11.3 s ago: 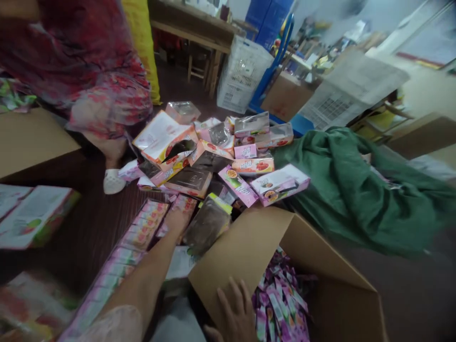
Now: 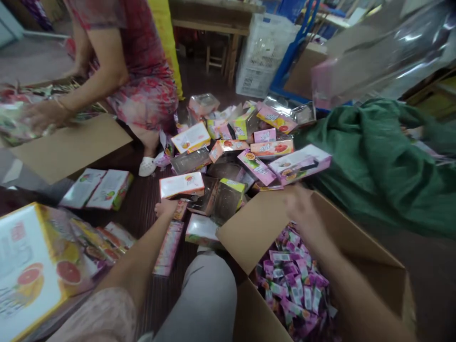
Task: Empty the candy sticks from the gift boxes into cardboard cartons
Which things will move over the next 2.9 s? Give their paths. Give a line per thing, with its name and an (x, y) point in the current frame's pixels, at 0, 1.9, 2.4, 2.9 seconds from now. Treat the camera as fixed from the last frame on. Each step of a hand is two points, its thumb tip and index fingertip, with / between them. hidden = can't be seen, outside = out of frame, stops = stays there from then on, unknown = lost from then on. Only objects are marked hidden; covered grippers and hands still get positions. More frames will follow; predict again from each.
pink and yellow grapefruit gift box: (177, 211) outside outside outside
left hand: (181, 199)/(169, 197) (397, 337)/(394, 320) (395, 301)/(390, 307) (361, 267)/(355, 272)

